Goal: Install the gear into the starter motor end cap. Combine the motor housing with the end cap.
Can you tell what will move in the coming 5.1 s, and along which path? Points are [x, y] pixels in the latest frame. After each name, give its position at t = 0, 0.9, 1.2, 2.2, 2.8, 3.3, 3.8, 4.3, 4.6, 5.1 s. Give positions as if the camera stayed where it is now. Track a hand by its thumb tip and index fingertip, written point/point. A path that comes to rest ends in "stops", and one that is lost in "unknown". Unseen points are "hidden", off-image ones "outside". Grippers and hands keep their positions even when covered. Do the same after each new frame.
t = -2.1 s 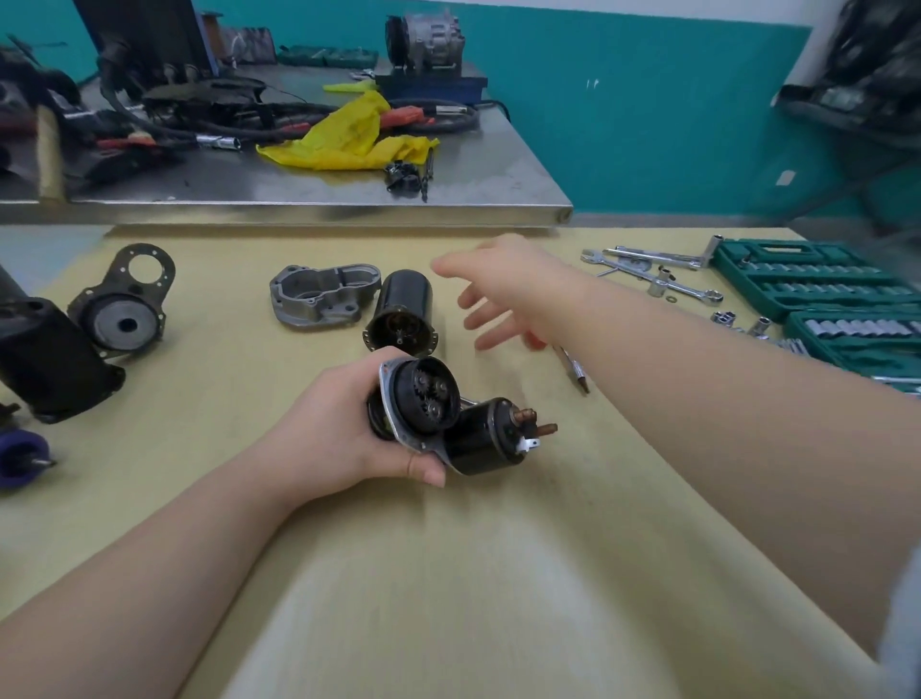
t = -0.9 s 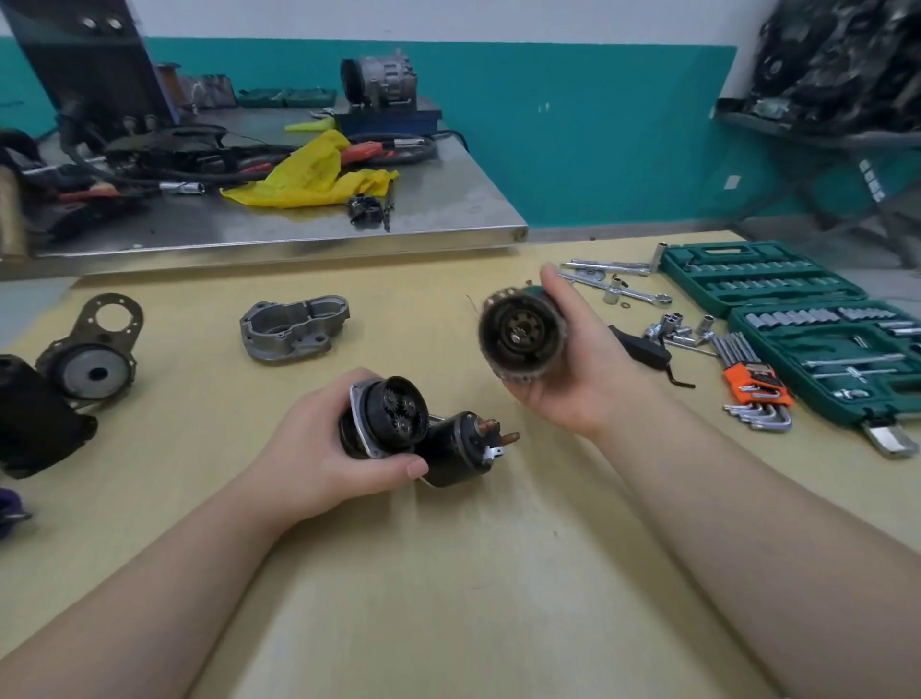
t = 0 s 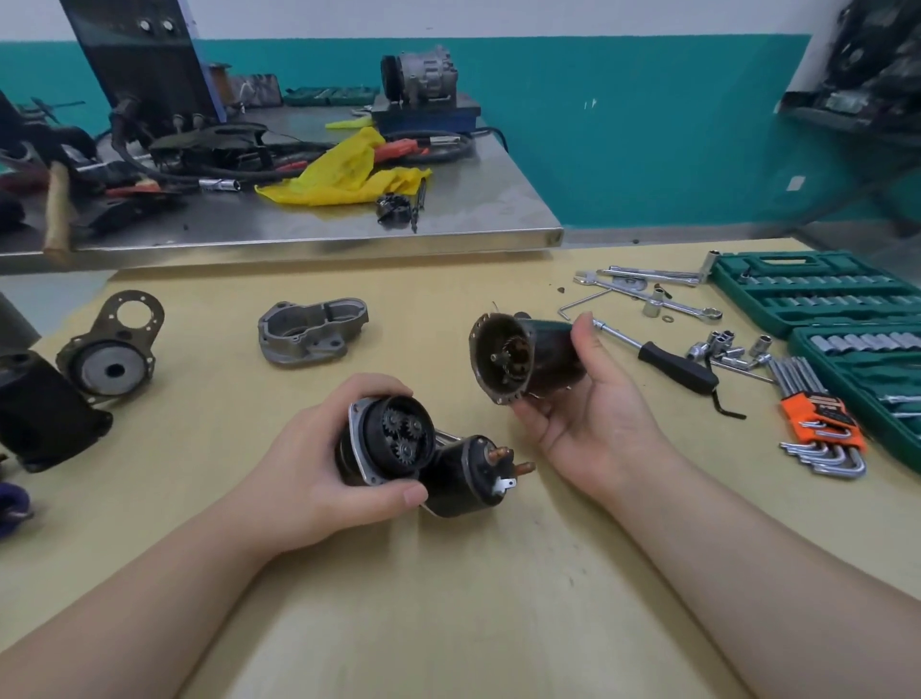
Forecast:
starter gear assembly with solenoid: [420, 453] [414, 450] [410, 449] [414, 449] [418, 447] [417, 446] [407, 453] [399, 453] [402, 453] [419, 449]
black cylindrical motor housing: [527, 356] [508, 364] [486, 378] [571, 338] [550, 389] [530, 355] [492, 375] [483, 395] [483, 387] [520, 373]
left hand: [421, 485]/[408, 389] [406, 466]/[404, 393] [410, 462]/[402, 394] [409, 460]/[405, 394] [409, 459]/[405, 395] [409, 458]/[405, 396] [410, 464]/[406, 393] stops
right hand: [572, 312]/[517, 330] [539, 349]/[502, 356] [520, 377]/[521, 359] [591, 331]/[519, 344] [582, 331]/[528, 345] [582, 320]/[549, 334] [500, 392]/[577, 285] [478, 424]/[549, 303] [497, 402]/[534, 329] [550, 338]/[533, 348]

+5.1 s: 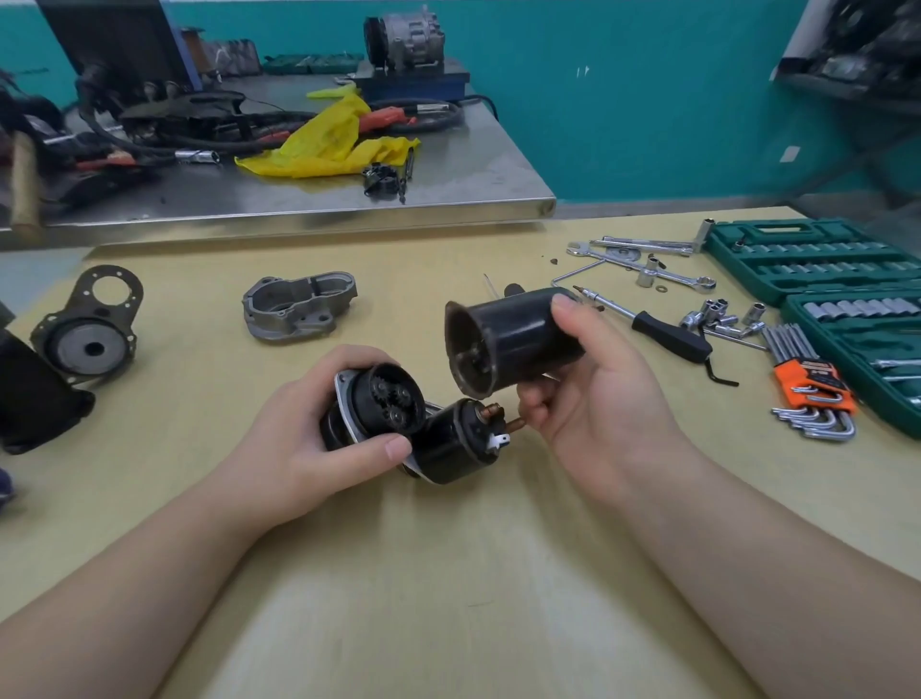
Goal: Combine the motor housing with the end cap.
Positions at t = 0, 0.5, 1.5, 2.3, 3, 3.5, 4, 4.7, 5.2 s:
starter gear assembly with solenoid: [410, 421] [391, 435] [383, 444] [380, 444] [374, 446] [378, 447] [374, 448] [360, 447] [361, 448]
black cylindrical motor housing: [512, 342] [457, 371] [440, 396] [436, 399] [424, 400] [429, 399] [426, 403] stops
left hand: [404, 437]/[395, 369] [414, 452]/[402, 366] [422, 491]/[417, 371] [413, 506]/[412, 392] [409, 505]/[407, 390] [421, 508]/[414, 394] [423, 509]/[420, 384] [422, 515]/[419, 396] [424, 512]/[418, 393]
right hand: [543, 305]/[526, 317] [500, 352]/[502, 308] [465, 397]/[490, 322] [471, 405]/[482, 315] [442, 407]/[468, 325] [450, 403]/[479, 327] [445, 410]/[472, 328] [444, 422]/[466, 325] [447, 427]/[463, 324]

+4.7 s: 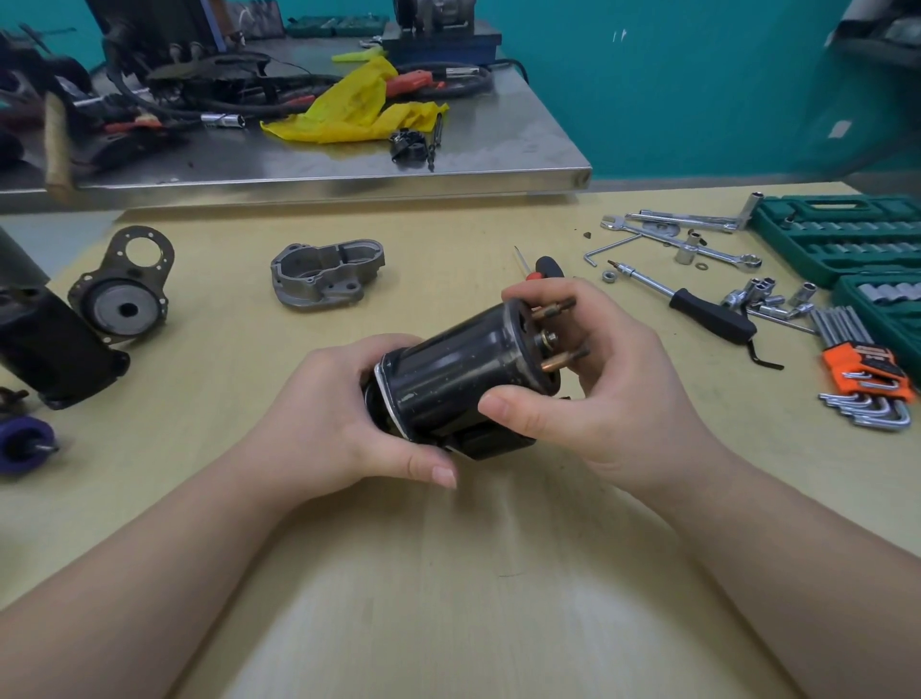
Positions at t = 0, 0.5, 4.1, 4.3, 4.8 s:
starter gear assembly with solenoid: [396, 412] [396, 414] [536, 267] [533, 269] [529, 272]
black cylindrical motor housing: [465, 375] [465, 378] [554, 342] stops
left hand: [459, 483]/[455, 364] [461, 480]/[453, 362] [638, 15]/outside [397, 139]/[374, 90] [380, 285]/[370, 236]
right hand: [486, 390]/[509, 290] [488, 395]/[505, 290] [518, 359]/[533, 303] [518, 359]/[531, 306] [519, 361]/[523, 305]

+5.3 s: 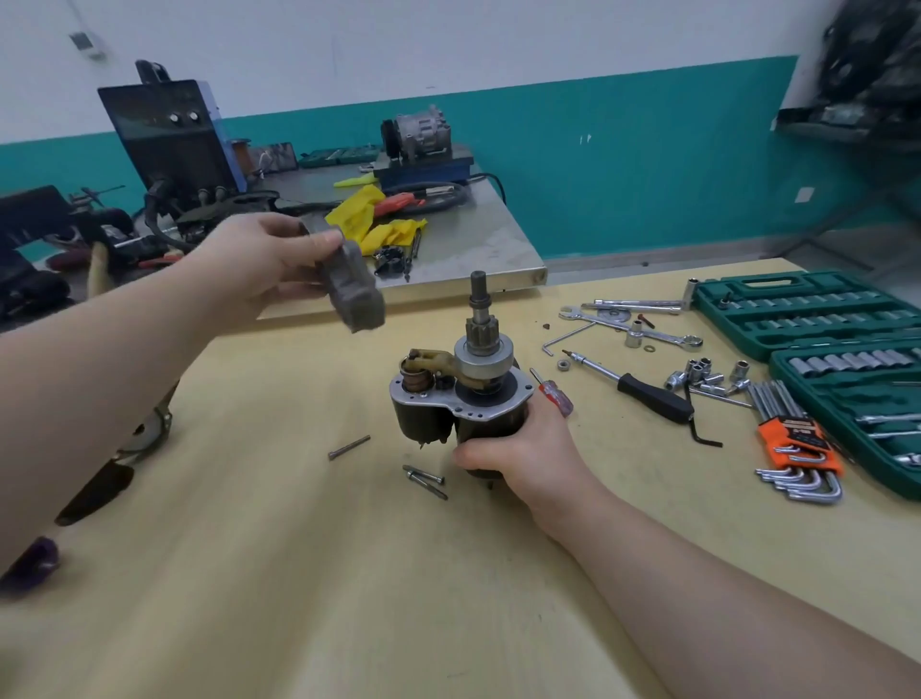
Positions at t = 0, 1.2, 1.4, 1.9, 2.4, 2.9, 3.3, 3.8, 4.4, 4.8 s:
starter gear assembly with solenoid: [460, 380] [455, 400] [455, 404] [453, 403] [439, 413] [438, 420] [437, 424] [410, 406] [400, 405] [400, 403]
black cylindrical motor housing: [489, 438] [492, 443] [492, 441] [491, 438] [491, 438] [492, 436] [494, 435] [454, 437] [446, 438] [445, 434]
grey metal end cap: [345, 281] [464, 326] [457, 345] [455, 346] [458, 368] [458, 374] [459, 376] [431, 374] [415, 371] [418, 371]
left hand: [338, 242]/[327, 238] [420, 360]/[415, 286] [422, 376]/[418, 304] [423, 377]/[419, 306] [432, 404]/[429, 334] [433, 413]/[422, 338] [437, 416]/[424, 342] [429, 422]/[406, 347] [427, 416]/[399, 358] [431, 415]/[400, 357]
right hand: [457, 457]/[461, 395] [461, 460]/[470, 410] [462, 459]/[466, 402] [465, 459]/[469, 407] [465, 458]/[465, 396] [466, 457]/[464, 392] [465, 456]/[481, 393] [433, 451]/[450, 387] [451, 480]/[480, 478] [427, 485]/[454, 493]

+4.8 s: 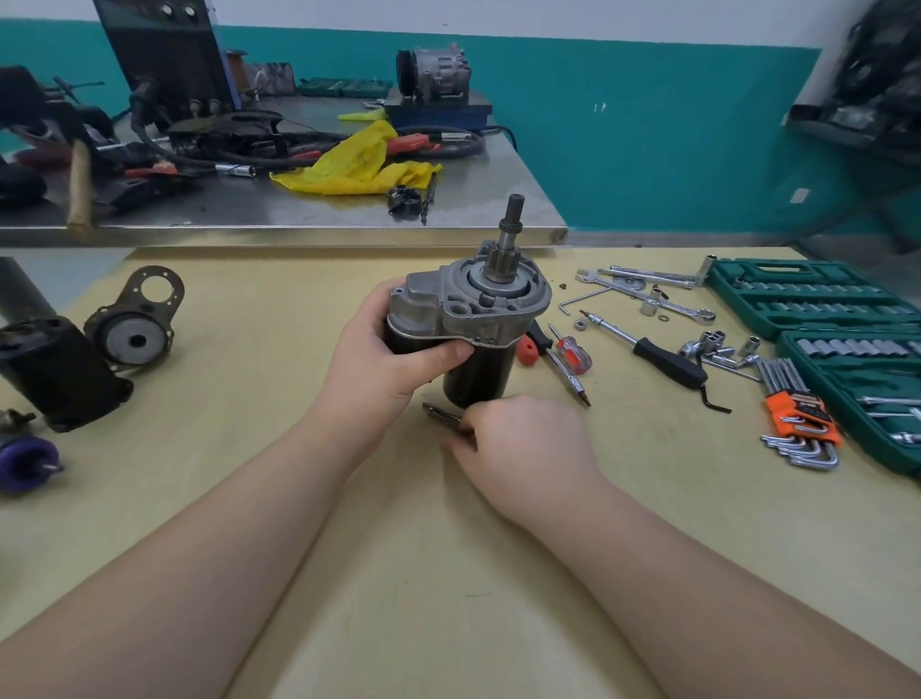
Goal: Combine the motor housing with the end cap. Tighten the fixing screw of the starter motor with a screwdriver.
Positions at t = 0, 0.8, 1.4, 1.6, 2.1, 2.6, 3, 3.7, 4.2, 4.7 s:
long metal screw: [445, 421] [435, 461] [528, 291] [516, 259] [501, 294] [492, 299] [492, 304] [493, 304] [499, 301] [474, 300]
long metal screw: [442, 412] hidden hidden hidden [552, 285] [547, 290] hidden hidden hidden hidden
left hand: [466, 352]/[436, 291] [469, 344]/[441, 267] [482, 350]/[442, 271] [488, 351]/[449, 271] [487, 357]/[457, 269] [490, 353]/[457, 269] [493, 351]/[459, 267] [492, 352]/[462, 270] [488, 354]/[453, 263] [475, 350]/[430, 287]
right hand: [450, 423]/[473, 434] [440, 443]/[441, 450] [534, 270]/[546, 249] [527, 232]/[537, 213] [504, 261]/[510, 253] [503, 283]/[504, 275] [508, 289]/[499, 277] [512, 292]/[503, 283] [562, 262]/[559, 246] [582, 368]/[602, 385]

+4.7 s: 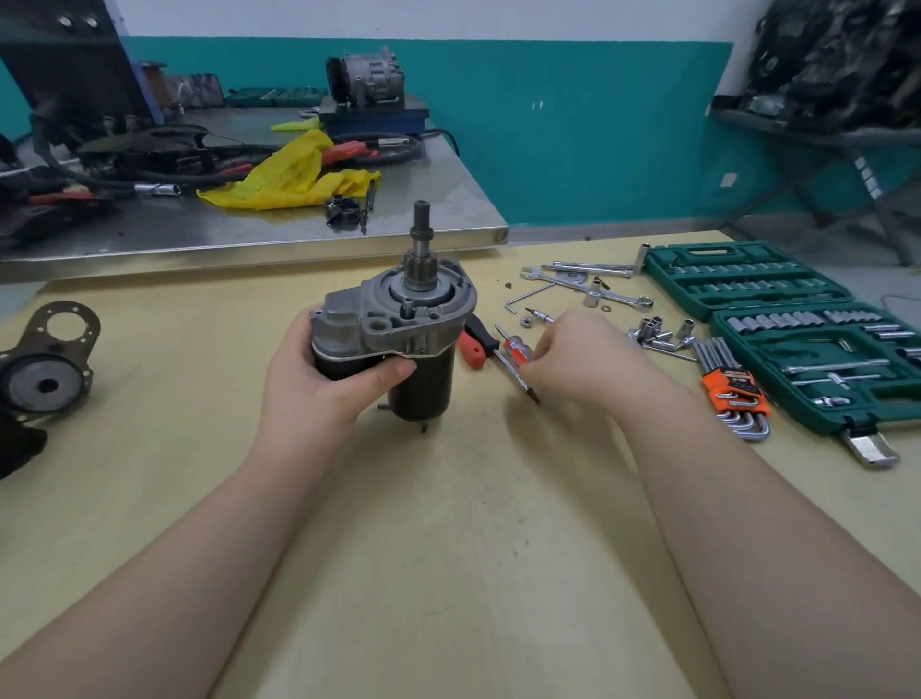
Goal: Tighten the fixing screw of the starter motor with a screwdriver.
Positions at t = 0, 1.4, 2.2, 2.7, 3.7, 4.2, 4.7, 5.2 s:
starter gear assembly with solenoid: [360, 362] [384, 352] [391, 328] [398, 324] stops
grey metal end cap: [397, 313] [414, 305] [416, 300] [431, 302] [434, 304] [435, 302] [437, 302] [447, 302]
long metal screw: [407, 310] [423, 307] [417, 310] [433, 309] [435, 308] [436, 308] [439, 308] [446, 306]
black-handled screwdriver: [497, 350] [583, 214] [499, 49] [492, 120] [468, 144] [480, 128] [472, 130] [488, 127]
left hand: [411, 361]/[362, 301] [435, 365]/[377, 283] [441, 346]/[407, 291] [454, 345]/[427, 285] [457, 345]/[430, 283] [456, 343]/[428, 286] [461, 344]/[427, 289] [455, 344]/[448, 290]
right hand: [529, 366]/[550, 381] [532, 271]/[521, 253] [428, 172]/[452, 94] [445, 197]/[456, 124] [422, 214]/[432, 161] [454, 117]/[457, 126] [474, 109]/outside [474, 78]/outside

